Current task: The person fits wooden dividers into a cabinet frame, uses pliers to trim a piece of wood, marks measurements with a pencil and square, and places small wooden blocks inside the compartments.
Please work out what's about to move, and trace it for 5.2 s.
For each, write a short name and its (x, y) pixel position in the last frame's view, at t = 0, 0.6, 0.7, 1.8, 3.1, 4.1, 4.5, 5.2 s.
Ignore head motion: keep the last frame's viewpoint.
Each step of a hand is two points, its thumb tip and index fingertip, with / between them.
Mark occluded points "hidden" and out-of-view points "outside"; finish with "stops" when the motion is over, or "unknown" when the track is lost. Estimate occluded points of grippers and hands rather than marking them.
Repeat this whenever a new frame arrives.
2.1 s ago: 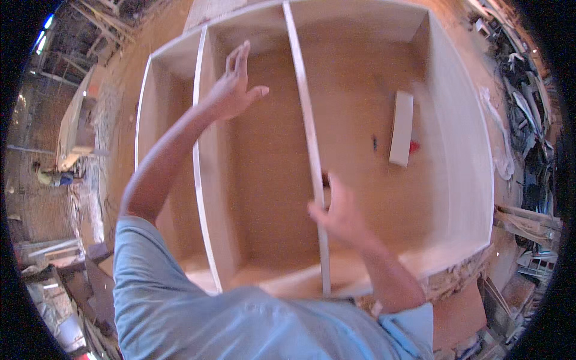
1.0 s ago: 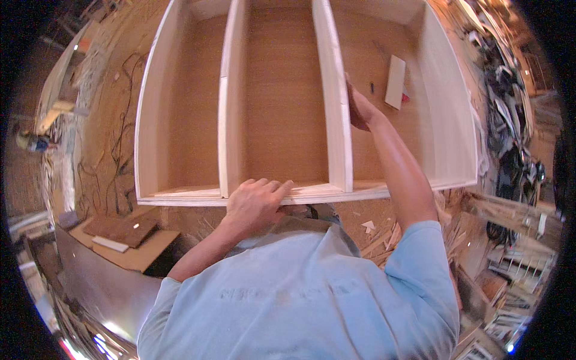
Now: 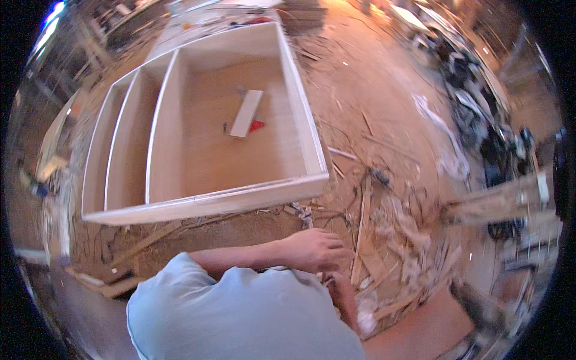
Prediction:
large plywood divider panel: hidden (251, 2) (251, 2) (251, 2) outside outside (324, 22) (323, 30)
left hand: (333, 270)/(349, 251) (411, 148)/(408, 138) (400, 134)/(395, 125) (326, 28)/(320, 30) outside/(271, 0) outside (338, 12)/(342, 22) (332, 40)/(331, 45)
right hand: (325, 282)/(324, 276) (406, 204)/(404, 205) (400, 197)/(399, 197) (352, 66)/(354, 68) (274, 2)/(276, 8) (305, 7)/(304, 10) (290, 13)/(290, 16) (270, 45)/(259, 45)

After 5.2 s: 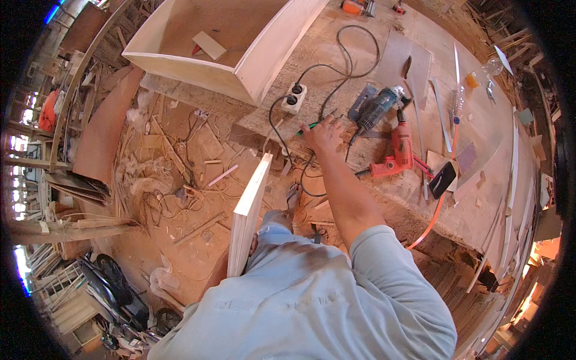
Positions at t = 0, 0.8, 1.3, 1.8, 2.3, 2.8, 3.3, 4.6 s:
large plywood divider panel: (248, 211) (291, 251) (283, 291) (284, 311) (288, 320) (279, 321) (282, 328) (282, 305)
green-handled pliers: (315, 125) (378, 211) (400, 270) (397, 288) (396, 303) (396, 313) (388, 304) hidden
left hand: (248, 226)/(261, 232) (277, 228)/(285, 240) (291, 257)/(298, 265) (298, 266)/(302, 275) (298, 270)/(297, 274) (289, 266)/(291, 270) (299, 278)/(307, 280) (288, 280)/(299, 281)
right hand: (305, 124)/(330, 121) (364, 226)/(364, 211) (398, 273)/(403, 268) (408, 285)/(410, 281) (405, 296)/(413, 293) (416, 307)/(413, 295) (403, 295)/(409, 295) (529, 222)/(541, 218)

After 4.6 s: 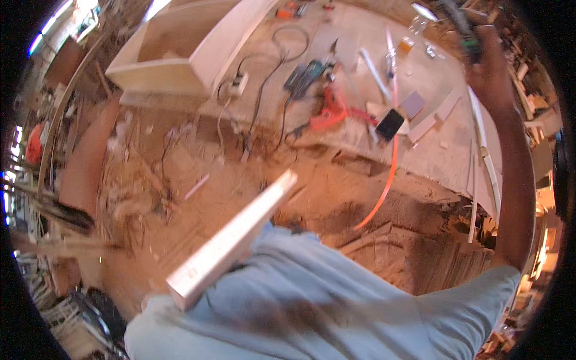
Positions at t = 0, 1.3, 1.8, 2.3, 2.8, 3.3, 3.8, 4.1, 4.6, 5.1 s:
large plywood divider panel: (232, 243) (240, 264) (244, 266) (244, 269) (241, 232) (180, 229) (177, 206) (163, 218) (146, 221) (102, 185)
green-handled pliers: (461, 27) (348, 184) (346, 179) (343, 165) (378, 101) (358, 167) (314, 203) (293, 199) (299, 117) (257, 82)
left hand: (246, 233)/(262, 243) (261, 224)/(272, 238) (262, 222)/(274, 235) (261, 219)/(274, 233) (249, 221)/(263, 232) (225, 226)/(242, 238) (186, 220)/(205, 229) (170, 228)/(188, 234) (128, 221)/(143, 219) (83, 184)/(85, 199)
right hand: (444, 53)/(443, 34) (365, 181)/(371, 178) (361, 166)/(370, 164) (361, 151)/(352, 137) (401, 98)/(389, 87) (360, 180)/(358, 170) (314, 210)/(313, 205) (295, 209)/(289, 205) (293, 102)/(304, 101) (138, 113)/(143, 105)

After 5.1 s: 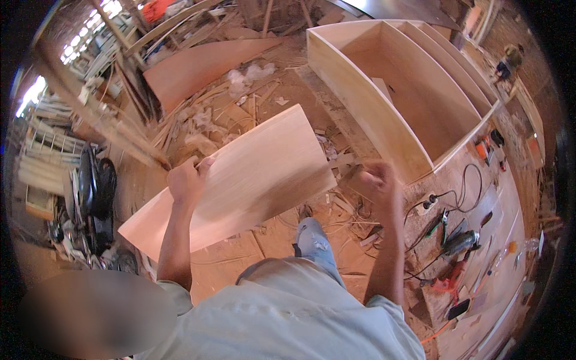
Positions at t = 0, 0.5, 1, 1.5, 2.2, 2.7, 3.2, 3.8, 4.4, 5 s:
large plywood divider panel: (239, 180) (245, 82) (225, 46) (220, 7) outside outside outside outside outside (382, 29)
left hand: (212, 157)/(197, 167) (206, 81)/(190, 96) (180, 55)/(174, 65) (178, 24)/(178, 33) outside outside outside outside outside (380, 17)/(384, 29)
right hand: (363, 175)/(369, 165) (312, 82)/(314, 70) (272, 40)/(273, 31) outside outside outside (307, 3)/(310, 4) outside/(333, 1) outside (379, 35)/(379, 44)

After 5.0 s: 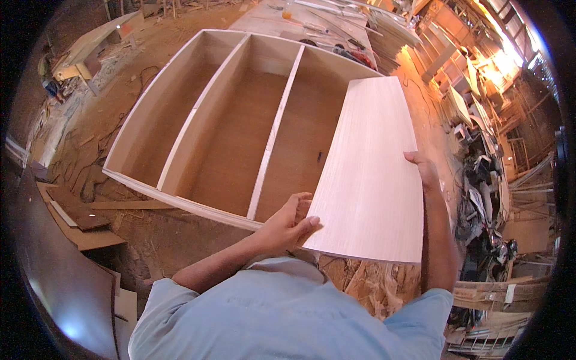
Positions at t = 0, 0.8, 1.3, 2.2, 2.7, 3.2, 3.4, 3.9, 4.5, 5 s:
large plywood divider panel: (371, 171) (346, 162) (342, 151) (331, 138) (340, 136) (341, 136) (346, 135) (343, 142) (331, 169) (327, 173)
small rectangular wooden block: (348, 153) (348, 153) (348, 153) (348, 153) (348, 153) (348, 153) (374, 154) (374, 157) stops
try square with red handle: (352, 171) (352, 171) (352, 171) (352, 171) (356, 149) (355, 146) (359, 151) (355, 170) (371, 167) (371, 167)
short dark pencil: (319, 157) (319, 157) (319, 157) (319, 157) (319, 157) (346, 159) (348, 161) (354, 164) stops
left hand: (315, 214)/(312, 198) (315, 217)/(299, 201) (329, 210)/(305, 191) (306, 208)/(299, 179) (323, 211)/(314, 180) (323, 210)/(315, 179) (331, 212)/(320, 181) (329, 214)/(317, 185) (337, 227)/(312, 209) (332, 218)/(316, 214)
right hand: (405, 153)/(397, 156) (353, 153)/(353, 151) (336, 152)/(339, 153) (315, 165)/(313, 153) (339, 169)/(340, 160) (340, 163)/(346, 155) (346, 170)/(357, 158) (347, 180)/(352, 167) (333, 131)/(337, 132) (324, 140)/(332, 132)

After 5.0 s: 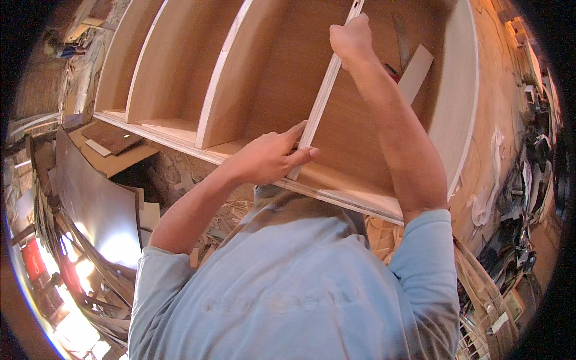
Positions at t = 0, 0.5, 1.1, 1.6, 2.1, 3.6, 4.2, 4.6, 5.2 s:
large plywood divider panel: (331, 76) (334, 84) (343, 66) (358, 40) (369, 41) (381, 37) (373, 45) (313, 37) (86, 55)
left hand: (319, 151)/(306, 135) (325, 158)/(309, 138) (343, 49)/(363, 66) (343, 56)/(359, 72) (351, 54)/(365, 78) (381, 2)/(390, 9) outside (45, 148)/(60, 105) (78, 156)/(85, 145)
right hand: (335, 29)/(352, 20) (342, 31)/(362, 22) (341, 53)/(364, 47) (332, 94)/(358, 56) (345, 101)/(369, 61) (356, 105)/(375, 73) (361, 99)/(376, 67) (356, 87)/(399, 65) (103, 65)/(104, 50)

